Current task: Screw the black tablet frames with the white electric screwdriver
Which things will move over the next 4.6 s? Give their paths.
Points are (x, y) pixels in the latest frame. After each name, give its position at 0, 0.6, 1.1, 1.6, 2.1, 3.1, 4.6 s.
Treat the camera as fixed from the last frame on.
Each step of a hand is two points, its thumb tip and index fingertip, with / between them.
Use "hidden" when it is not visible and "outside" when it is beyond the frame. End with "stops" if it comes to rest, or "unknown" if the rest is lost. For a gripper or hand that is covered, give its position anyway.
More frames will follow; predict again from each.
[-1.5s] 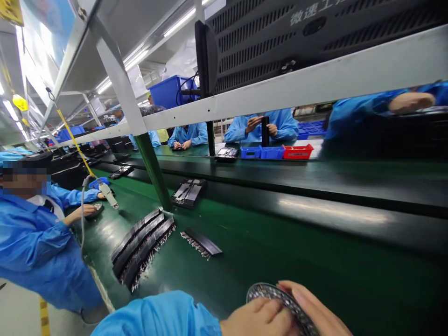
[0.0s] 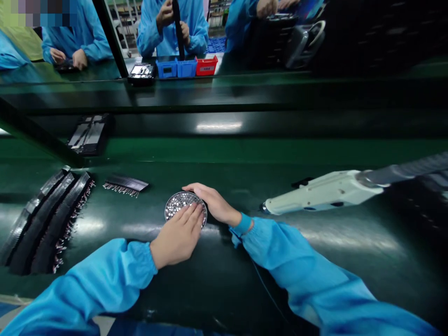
left hand: (199, 235)/(203, 215) (206, 228)/(204, 201) (205, 230)/(200, 200) (206, 230)/(196, 199) (201, 231)/(197, 199) (202, 236)/(190, 204) (196, 239)/(202, 210)
right hand: (192, 188)/(183, 192) (192, 188)/(184, 191) (191, 183)/(183, 186) (195, 183)/(187, 188) (196, 180)/(190, 188) (199, 182)/(192, 188) (193, 182)/(186, 188)

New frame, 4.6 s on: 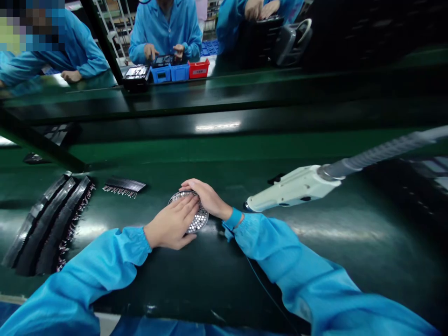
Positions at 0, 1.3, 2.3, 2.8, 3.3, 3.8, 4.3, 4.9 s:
left hand: (194, 237)/(199, 208) (206, 254)/(209, 217) (207, 235)/(208, 208) (187, 231)/(187, 203) (211, 234)/(207, 209) (204, 230)/(198, 199) (199, 230)/(191, 201) (193, 231)/(180, 203)
right hand: (188, 181)/(182, 187) (192, 177)/(183, 187) (192, 177)/(182, 189) (195, 182)/(188, 193) (179, 187)/(176, 195) (185, 181)/(178, 193) (181, 185)/(175, 192) (181, 182)/(174, 193)

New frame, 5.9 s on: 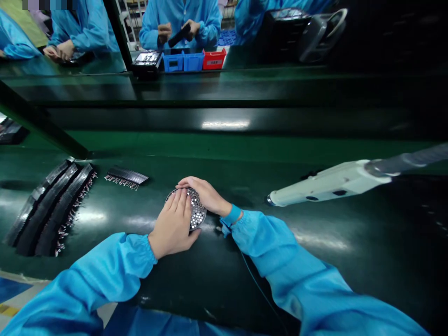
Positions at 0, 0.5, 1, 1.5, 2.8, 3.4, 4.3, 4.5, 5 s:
left hand: (200, 229)/(189, 198) (195, 230)/(183, 198) (209, 235)/(205, 204) (194, 232)/(185, 200) (205, 239)/(199, 204) (201, 240)/(198, 210) (185, 221)/(185, 198) (191, 220)/(195, 203) (191, 222)/(190, 201)
right hand: (186, 176)/(179, 186) (187, 177)/(180, 186) (187, 176)/(180, 187) (187, 177)/(180, 187) (188, 177)/(181, 187) (188, 180)/(180, 188) (194, 182)/(186, 187) (182, 186)/(177, 188) (175, 184)/(175, 184)

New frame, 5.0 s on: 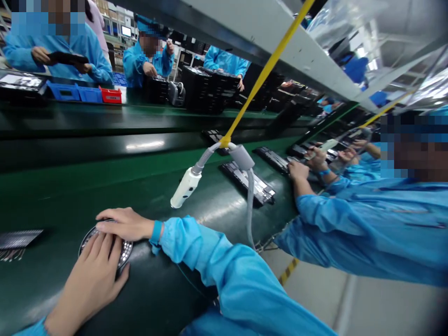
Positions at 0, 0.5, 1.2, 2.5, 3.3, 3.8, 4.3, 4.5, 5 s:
round metal screw tray: (105, 249) (113, 248) (118, 249) (125, 260) (119, 255) (118, 254) (123, 253) (125, 256) (123, 257)
left hand: (124, 262)/(118, 239) (135, 272)/(132, 241) (137, 262)/(121, 231) (127, 291)/(117, 255) (142, 269)/(121, 239) (138, 271)/(119, 239) (147, 263)/(126, 235) (132, 279)/(118, 252) (136, 277)/(118, 250)
right hand: (93, 227)/(94, 227) (112, 222)/(109, 225) (105, 221)/(101, 230) (126, 233)/(125, 230) (107, 229)/(102, 236) (103, 228)/(98, 238) (105, 231)/(101, 237) (122, 226)/(119, 230) (122, 221)/(119, 229)

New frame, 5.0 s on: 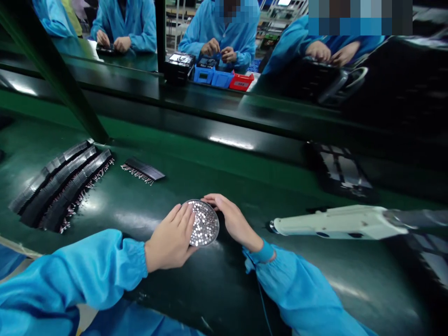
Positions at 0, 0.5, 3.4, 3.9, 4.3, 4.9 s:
round metal screw tray: (199, 223) (197, 216) (205, 218) (202, 213) (200, 221) (207, 228)
left hand: (201, 245)/(195, 214) (198, 238)/(195, 208) (227, 249)/(212, 245) (213, 290)/(216, 299) (190, 201)/(197, 196) (190, 199)/(200, 197)
right hand: (215, 196)/(203, 199) (212, 190)/(201, 193) (203, 219)/(195, 199) (198, 235)/(205, 199) (189, 247)/(201, 200) (204, 252)/(204, 202)

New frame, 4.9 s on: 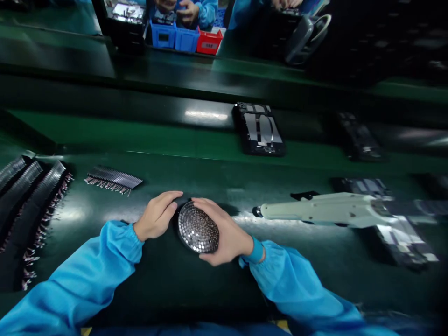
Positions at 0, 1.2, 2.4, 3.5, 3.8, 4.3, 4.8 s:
round metal screw tray: (197, 227) (202, 226) (203, 223) (228, 212) (229, 211) (245, 215) (245, 215)
white electric screwdriver: (326, 210) (326, 210) (326, 210) (326, 210) (326, 210) (326, 210) (373, 167)
black tablet frame: (259, 129) (259, 129) (259, 129) (259, 129) (259, 129) (231, 110) (231, 140)
left hand: (175, 202)/(184, 195) (174, 204)/(180, 197) (175, 204)/(180, 206) (171, 203)/(175, 204) (188, 178)/(193, 169) (199, 135)/(201, 125) (168, 155)/(176, 146)
right hand: (198, 251)/(190, 202) (204, 257)/(200, 206) (211, 257)/(222, 200) (218, 227)/(233, 189) (215, 227)/(228, 188) (264, 194)/(265, 181) (303, 158)/(316, 158)

